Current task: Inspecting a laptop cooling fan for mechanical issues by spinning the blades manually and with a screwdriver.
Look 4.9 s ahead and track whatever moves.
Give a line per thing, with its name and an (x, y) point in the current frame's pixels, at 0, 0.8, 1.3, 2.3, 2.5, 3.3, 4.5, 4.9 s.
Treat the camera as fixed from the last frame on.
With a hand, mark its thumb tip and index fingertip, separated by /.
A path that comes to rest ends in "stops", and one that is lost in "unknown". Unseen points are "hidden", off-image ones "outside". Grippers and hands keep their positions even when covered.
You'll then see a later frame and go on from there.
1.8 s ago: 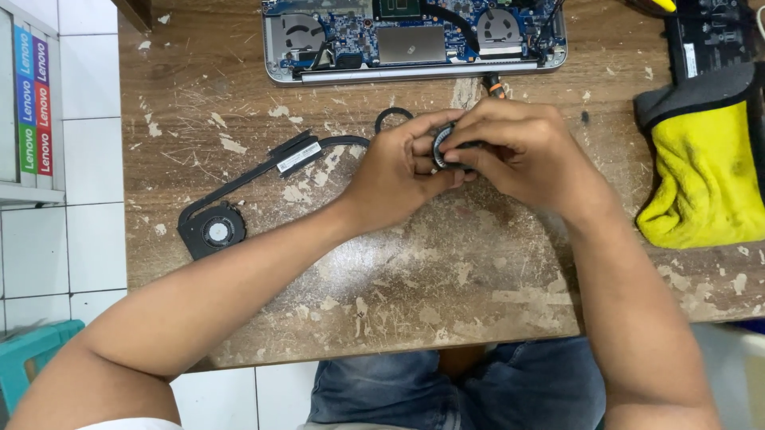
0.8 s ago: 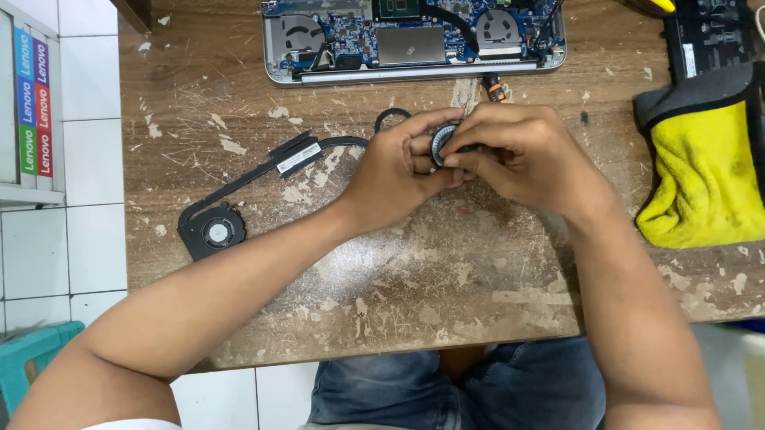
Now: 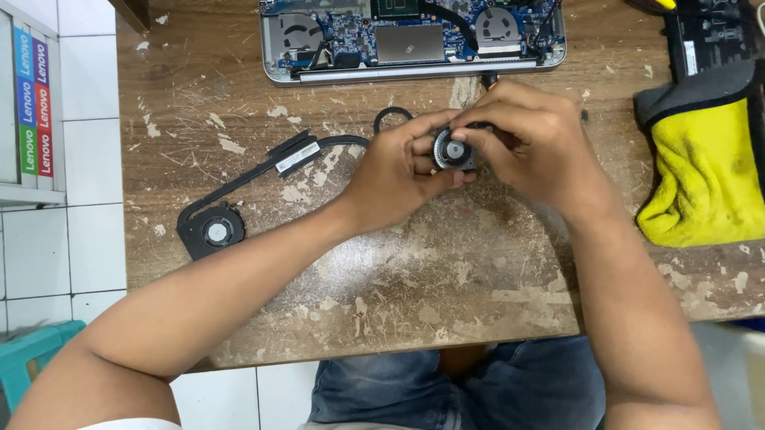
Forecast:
small black hand tool: (477, 125) (477, 123) (463, 146) (474, 120) (483, 113) (476, 120) (467, 149) (479, 127)
left hand: (466, 182)/(469, 121) (463, 179)/(466, 119) (456, 175)/(462, 109) (453, 167)/(463, 116) (450, 158)/(457, 110) (445, 154)/(461, 115) (445, 154)/(459, 108) (445, 152)/(459, 103)
right hand: (460, 132)/(457, 124) (456, 129)/(458, 122) (441, 158)/(435, 149) (455, 123)/(456, 117) (470, 113)/(470, 116) (455, 126)/(458, 117) (445, 162)/(438, 151) (462, 137)/(466, 127)

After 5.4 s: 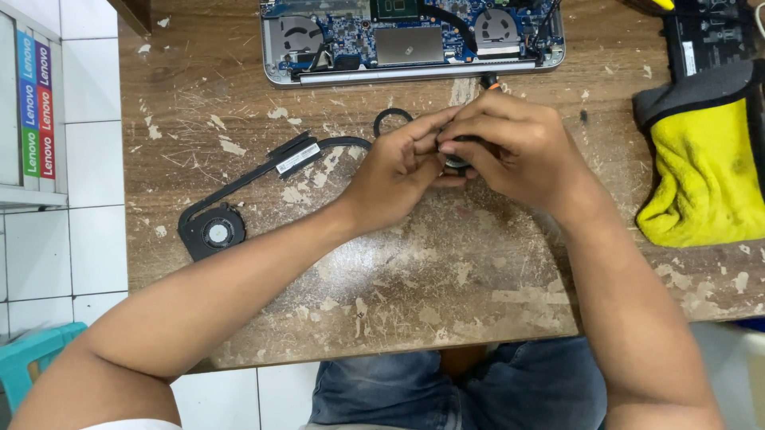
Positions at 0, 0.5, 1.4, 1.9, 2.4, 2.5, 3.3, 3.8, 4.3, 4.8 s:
small laptop cooling fan: (454, 154) (462, 145) (457, 141) (448, 135) (453, 142) (453, 141) (447, 124) (452, 130) (444, 125) (451, 148)
small black hand tool: (469, 139) (489, 114) (493, 102) (497, 97) (494, 96) (496, 95) (501, 99) (503, 96) (495, 98) (489, 113)
left hand: (449, 160)/(467, 115) (448, 159)/(463, 113) (457, 151)/(453, 122) (453, 149)/(434, 119) (457, 157)/(445, 124) (457, 157)/(445, 126) (444, 146)/(437, 103) (454, 162)/(439, 129) (452, 162)/(418, 96) (465, 180)/(462, 104)
right hand: (446, 146)/(442, 140) (462, 129)/(465, 131) (466, 113)/(471, 106) (471, 119)/(469, 123) (464, 113)/(465, 115) (465, 114)/(465, 113) (473, 117)/(469, 114) (475, 117)/(472, 116) (470, 116)/(465, 112) (465, 129)/(463, 118)

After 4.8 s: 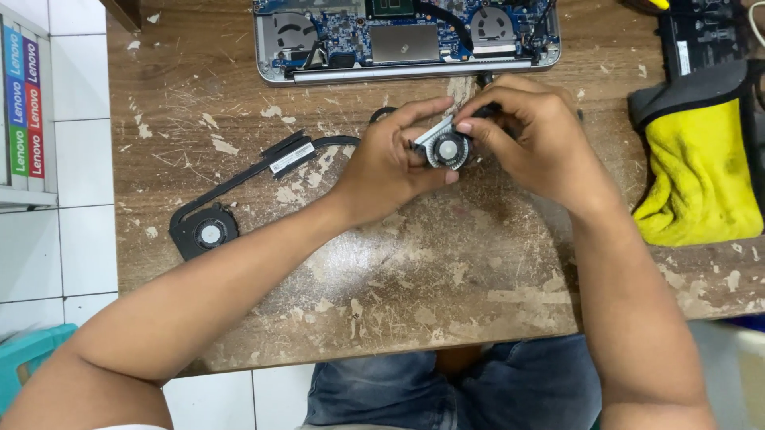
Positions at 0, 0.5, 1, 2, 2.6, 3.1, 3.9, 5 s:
small laptop cooling fan: (446, 148) (435, 149) (437, 148) (443, 137) (448, 151) (439, 143) (449, 152) (432, 139)
small black hand tool: (484, 112) (478, 117) (477, 116) (487, 108) (489, 115) (490, 128) (488, 115) (473, 136)
left hand: (460, 180)/(456, 104) (461, 180)/(443, 122) (458, 175)/(435, 125) (451, 164)/(426, 131) (464, 182)/(454, 128) (457, 171)/(435, 120) (465, 190)/(457, 126) (460, 173)/(436, 115)
right hand: (460, 128)/(458, 118) (454, 132)/(453, 122) (454, 128)/(453, 121) (464, 120)/(462, 113) (465, 127)/(466, 120) (461, 138)/(465, 138) (458, 131)/(464, 123) (447, 158)/(448, 159)

